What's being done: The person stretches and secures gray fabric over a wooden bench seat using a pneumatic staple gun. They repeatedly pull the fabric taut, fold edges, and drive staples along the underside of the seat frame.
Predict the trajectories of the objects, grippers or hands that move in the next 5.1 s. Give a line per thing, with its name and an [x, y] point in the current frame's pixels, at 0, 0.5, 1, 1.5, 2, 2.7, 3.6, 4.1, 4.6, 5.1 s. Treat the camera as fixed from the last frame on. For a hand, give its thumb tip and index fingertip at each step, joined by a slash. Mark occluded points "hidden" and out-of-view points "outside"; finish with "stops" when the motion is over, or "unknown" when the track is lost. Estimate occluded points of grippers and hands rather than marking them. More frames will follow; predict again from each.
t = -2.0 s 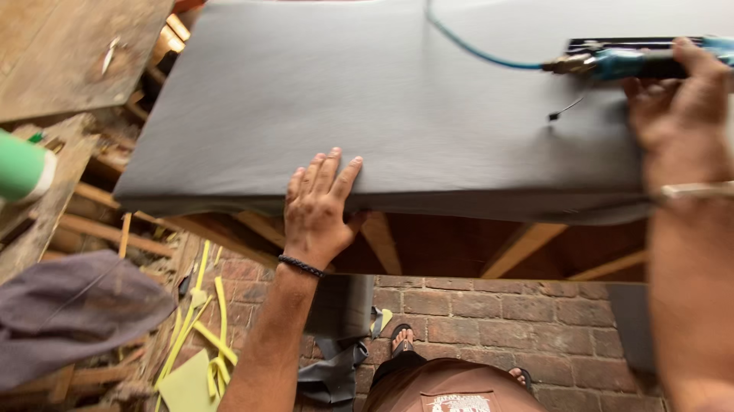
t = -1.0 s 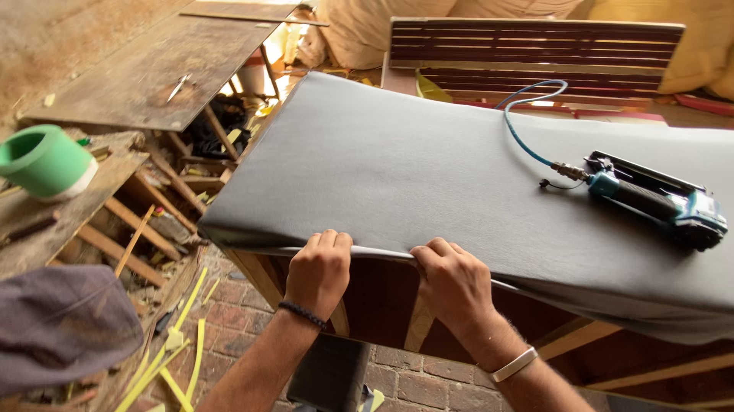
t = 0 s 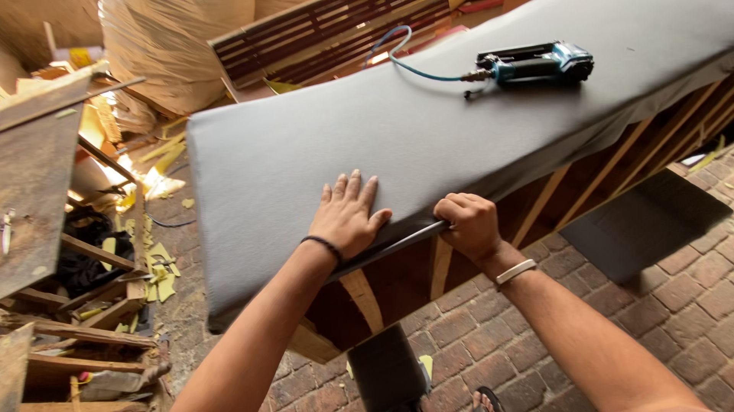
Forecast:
blue pneumatic staple gun with hose: [536, 65] [536, 65] [514, 54] [558, 76] [502, 249] [471, 256] [369, 295] [366, 303] [306, 311] [313, 311]
gray upholstery fabric: [442, 143] [425, 136] [396, 138] stops
left hand: [393, 207]/[382, 176] [429, 214]/[445, 193] [437, 204]/[460, 188] [438, 198]/[457, 180] [435, 208]/[454, 187] [367, 195]/[370, 162] [309, 200]/[308, 186] [75, 300]/[57, 281] [266, 271]/[260, 212] [241, 241]/[261, 204]
right hand: [436, 209]/[445, 215] [456, 181]/[452, 179] [513, 34]/[509, 44] [574, 61]/[564, 65] [491, 242]/[492, 243] [453, 249]/[457, 259] [373, 308]/[379, 276] [375, 294]/[375, 302] [329, 301]/[320, 297] [318, 295]/[318, 298]

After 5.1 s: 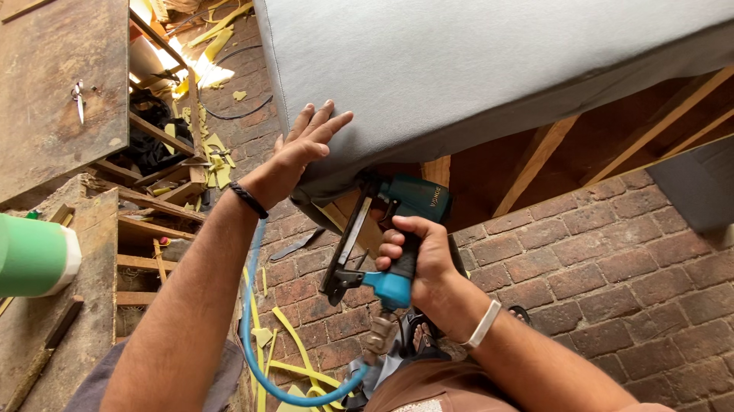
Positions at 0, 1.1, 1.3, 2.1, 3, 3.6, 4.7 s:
blue pneumatic staple gun with hose: [393, 235] [470, 225] [468, 218] [527, 210] [550, 211] [549, 240] [443, 230]
left hand: [328, 150]/[345, 114] [431, 110]/[427, 74] [432, 109]/[430, 74] [491, 109]/[487, 70] [493, 95]/[494, 75] [466, 80]/[492, 64] [474, 81]/[498, 58]
right hand: [396, 220]/[394, 224] [467, 215]/[469, 220] [464, 212]/[454, 209] [533, 243]/[551, 187] [574, 239]/[570, 186] [542, 235]/[540, 241] [461, 211]/[451, 216]

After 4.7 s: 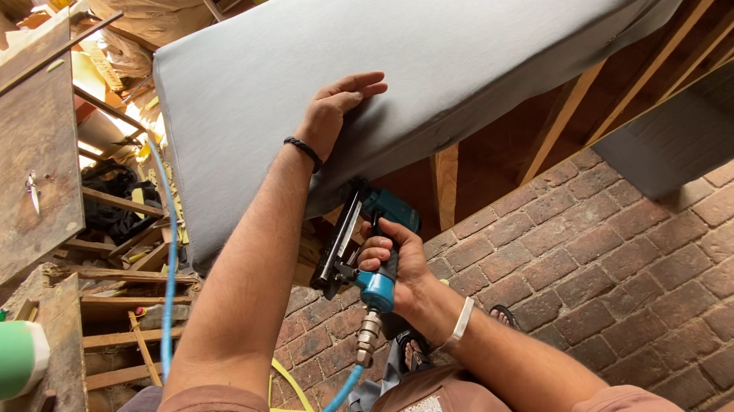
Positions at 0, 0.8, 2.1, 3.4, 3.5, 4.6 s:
blue pneumatic staple gun with hose: [370, 240] [434, 256] [711, 202] outside stops
gray upholstery fabric: [390, 74] [390, 74] [390, 74] outside outside outside
left hand: [359, 100]/[379, 75] [355, 92]/[377, 68] [564, 263]/[539, 203] outside outside outside
right hand: [379, 220]/[371, 226] [424, 243]/[420, 249] outside/[729, 170] outside outside outside

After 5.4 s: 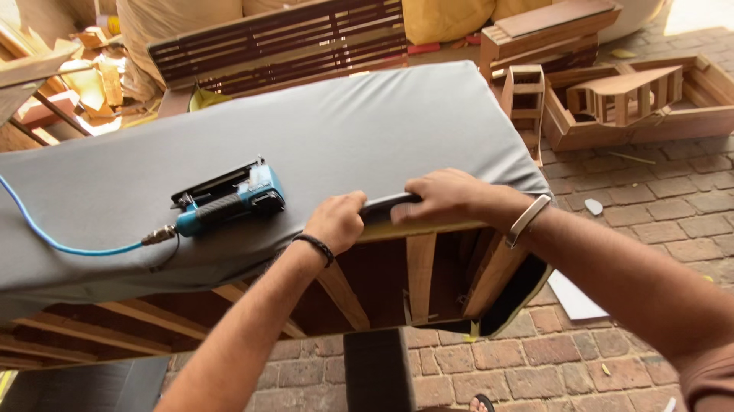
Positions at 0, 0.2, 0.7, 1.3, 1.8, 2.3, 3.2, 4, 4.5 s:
blue pneumatic staple gun with hose: [229, 198] [229, 198] [229, 198] [229, 198] [229, 198] [237, 191] [386, 345] [410, 305] [471, 155]
gray upholstery fabric: [275, 183] [279, 190] [289, 182] [308, 166] [293, 161] [271, 190] stops
left hand: [365, 211]/[363, 210] [388, 248]/[381, 230] [373, 235]/[373, 245] [417, 228]/[441, 201] [397, 221]/[427, 224] [425, 222]/[460, 222] [401, 244]/[426, 233] [390, 253]/[434, 230] [272, 264]/[257, 212]
right hand: [413, 218]/[423, 209] [432, 246]/[428, 226] [442, 235]/[442, 237] [425, 234]/[426, 231] [356, 300]/[344, 295] [159, 219]/[221, 183] [358, 353]/[362, 347] [385, 298]/[392, 286] [468, 138]/[462, 146]

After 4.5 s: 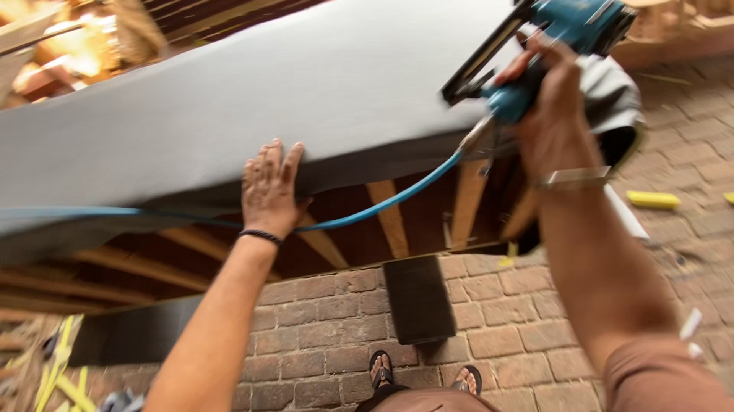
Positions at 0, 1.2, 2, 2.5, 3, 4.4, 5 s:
blue pneumatic staple gun with hose: [539, 55] [466, 52] [466, 52] [473, 54] [493, 202] [265, 233] [276, 250]
gray upholstery fabric: [298, 120] [277, 141] [303, 126] [309, 108] stops
left hand: [312, 199]/[297, 140] [263, 147]/[259, 117] [347, 171]/[369, 165] [352, 162]/[374, 158] [370, 145]/[392, 150] [100, 158]/[95, 143] [193, 150]/[196, 117]
right hand: [536, 35]/[528, 47] [381, 182]/[378, 178] [391, 176]/[384, 184] [472, 46]/[543, 35] [530, 218]/[525, 235] [253, 251]/[258, 238] [260, 261]/[269, 246]

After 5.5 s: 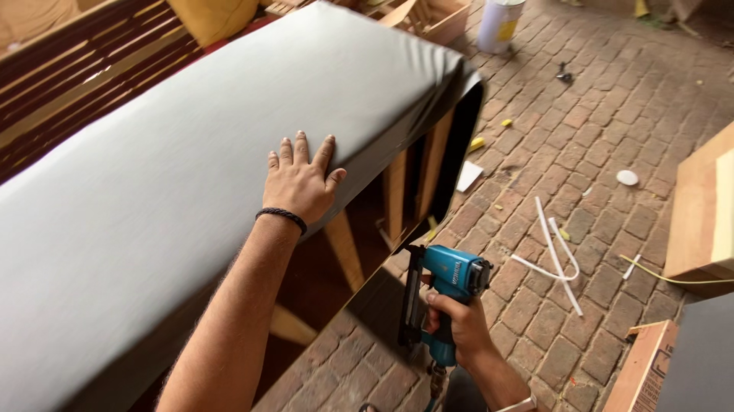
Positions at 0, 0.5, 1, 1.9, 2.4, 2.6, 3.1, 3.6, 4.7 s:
blue pneumatic staple gun with hose: [442, 298] [502, 188] [358, 79] [317, 80] [317, 80] [317, 80] [317, 80] [317, 80] [483, 187]
gray upholstery fabric: [195, 195] [195, 195] [195, 195] [240, 210] [230, 205] [243, 213] [198, 193] [196, 214] [209, 166]
left hand: [343, 169]/[329, 135] [435, 104]/[421, 79] [397, 125]/[366, 86] [440, 83]/[416, 63] [470, 87]/[453, 57] [479, 89]/[461, 54] [455, 84]/[458, 77] [459, 99]/[458, 80] [462, 107]/[454, 98]
right hand: [428, 295]/[424, 283] [492, 182]/[492, 187] [381, 74]/[376, 73] [483, 98]/[470, 96] [473, 92]/[459, 92] [475, 106]/[462, 98] [451, 134]/[444, 138] [316, 89]/[325, 55] [487, 181]/[476, 183]

